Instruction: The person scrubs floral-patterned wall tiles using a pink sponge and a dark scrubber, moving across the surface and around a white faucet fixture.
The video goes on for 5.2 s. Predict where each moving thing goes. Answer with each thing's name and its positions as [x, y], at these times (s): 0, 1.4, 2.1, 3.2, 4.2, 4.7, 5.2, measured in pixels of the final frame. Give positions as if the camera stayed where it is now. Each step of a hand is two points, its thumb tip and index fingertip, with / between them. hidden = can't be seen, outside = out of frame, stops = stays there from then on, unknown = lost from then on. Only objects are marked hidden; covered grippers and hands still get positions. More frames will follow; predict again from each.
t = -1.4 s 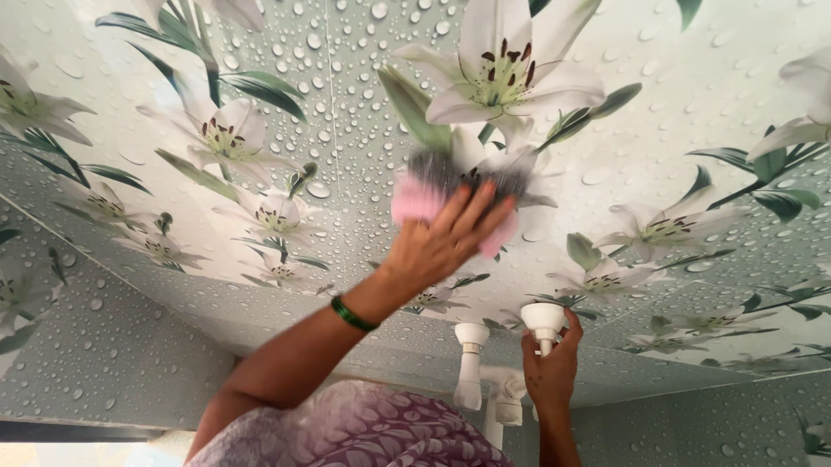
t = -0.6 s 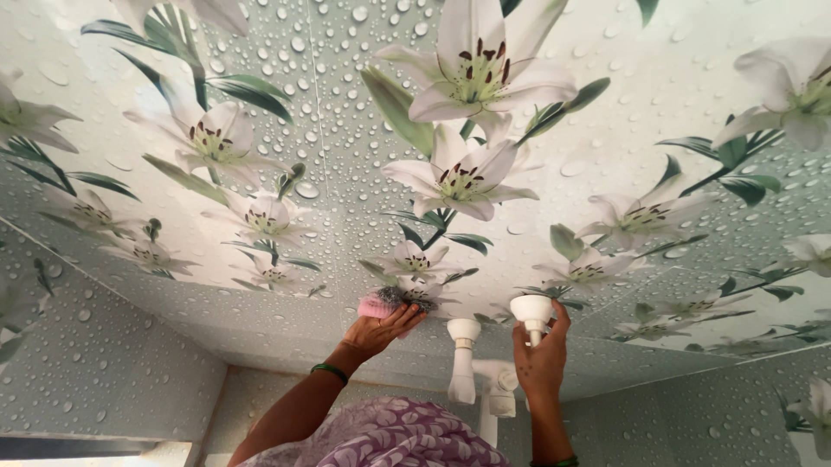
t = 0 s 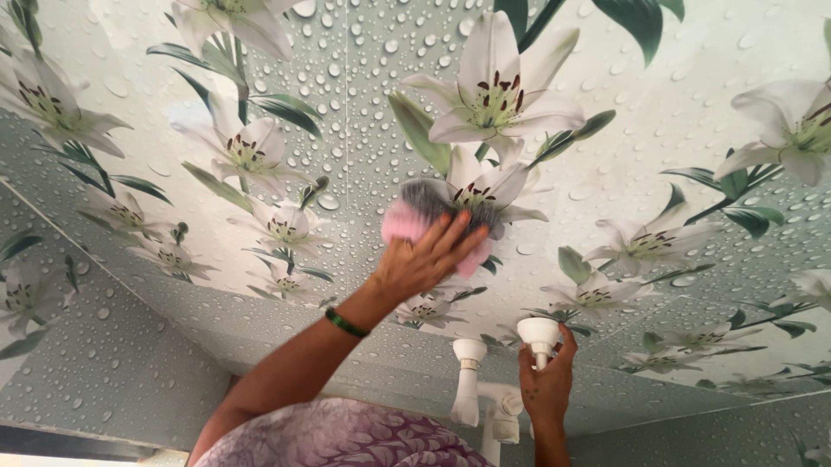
pink sponge with dark scrubber: [441, 221] [420, 307] [375, 306] [553, 72] [399, 327] [422, 262] [483, 58]
left hand: [460, 253]/[480, 229] [426, 328]/[454, 323] [384, 324]/[410, 318] [562, 126]/[629, 80] [400, 346]/[429, 344] [424, 273]/[464, 281] [498, 108]/[547, 42]

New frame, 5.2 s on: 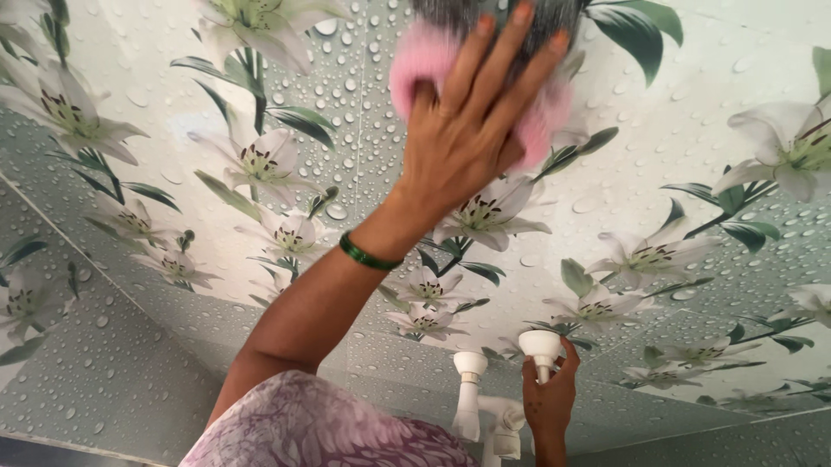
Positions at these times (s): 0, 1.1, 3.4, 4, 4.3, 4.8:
pink sponge with dark scrubber: [486, 67] [388, 255] [279, 38] [310, 272] [309, 329] [301, 317]
left hand: [498, 114]/[544, 54] [426, 274]/[411, 244] [299, 27]/outside [329, 285]/[326, 266] [328, 336]/[331, 315] [317, 328]/[324, 302]
right hand: [528, 358]/[565, 339] [535, 360]/[574, 343] [533, 364]/[583, 348] [541, 365]/[602, 361] [538, 378]/[607, 379] [531, 358]/[577, 358]

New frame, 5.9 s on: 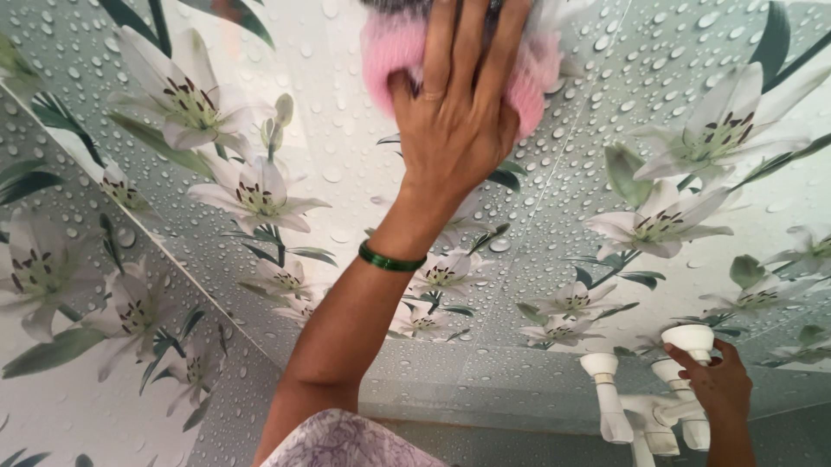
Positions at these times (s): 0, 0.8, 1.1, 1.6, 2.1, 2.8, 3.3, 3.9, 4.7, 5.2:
pink sponge with dark scrubber: [460, 49] [419, 320] [417, 335] [424, 231] [458, 24] [463, 206] [423, 335] [414, 340] [463, 47] [470, 60]
left hand: [481, 83]/outside [440, 331]/[449, 311] [439, 341]/[448, 321] [453, 256]/[454, 223] [491, 66]/outside [483, 233]/[509, 195] [445, 349]/[457, 329] [434, 348]/[443, 326] [493, 70]/outside [494, 98]/[523, 18]
right hand: [667, 348]/[711, 347] [682, 356]/[719, 364] [677, 359]/[706, 365] [672, 346]/[703, 349] [664, 350]/[696, 353] [675, 358]/[702, 361] [679, 358]/[702, 360] [680, 359]/[705, 362] [663, 345]/[691, 350] [669, 348]/[692, 351]

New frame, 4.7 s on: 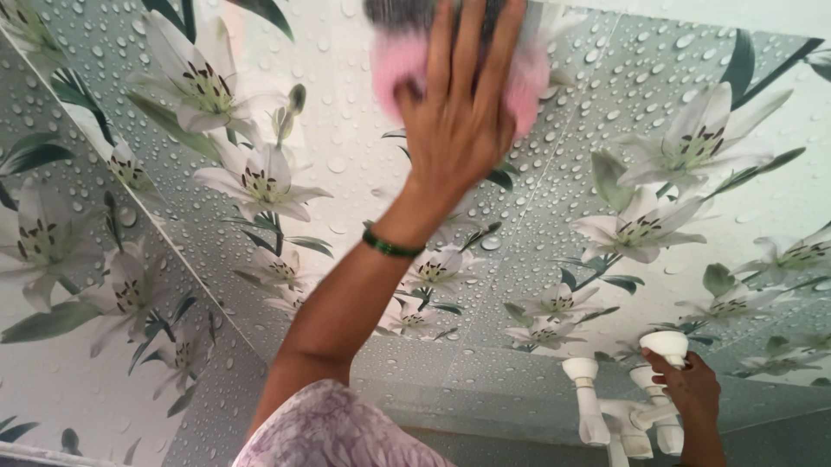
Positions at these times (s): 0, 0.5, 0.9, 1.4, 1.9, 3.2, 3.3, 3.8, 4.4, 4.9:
pink sponge with dark scrubber: [457, 54] [463, 66] [437, 245] [410, 348] [414, 340] [457, 119] [453, 153] [421, 308] [425, 344] [432, 241]
left hand: [484, 77]/[502, 13] [484, 102]/[510, 31] [465, 263]/[475, 237] [432, 356]/[440, 336] [434, 351]/[439, 327] [475, 152]/[496, 89] [471, 181]/[491, 128] [442, 322]/[443, 302] [443, 346]/[440, 326] [461, 258]/[456, 224]
right hand: [645, 352]/[672, 358] [651, 355]/[673, 359] [669, 361]/[691, 363] [684, 373]/[703, 378] [681, 371]/[700, 377] [659, 363]/[680, 369] [663, 366]/[683, 370] [676, 369]/[694, 374] [701, 376]/[719, 382] [668, 371]/[684, 375]

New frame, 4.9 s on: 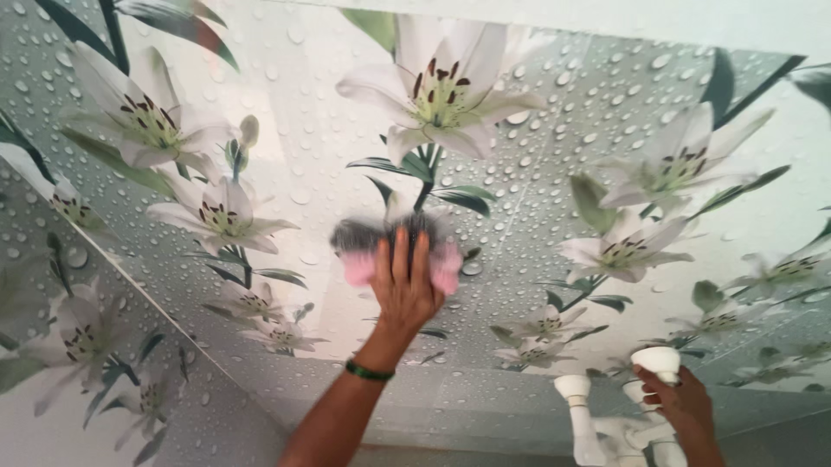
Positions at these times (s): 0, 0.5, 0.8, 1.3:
pink sponge with dark scrubber: [397, 253] [392, 74] [376, 123] [371, 275]
left hand: [428, 269]/[421, 234] [419, 110]/[418, 15] [402, 152]/[400, 72] [412, 281]/[373, 258]
right hand: [638, 370]/[653, 373] [616, 363]/[630, 367] [621, 359]/[635, 365] [630, 358]/[645, 360]

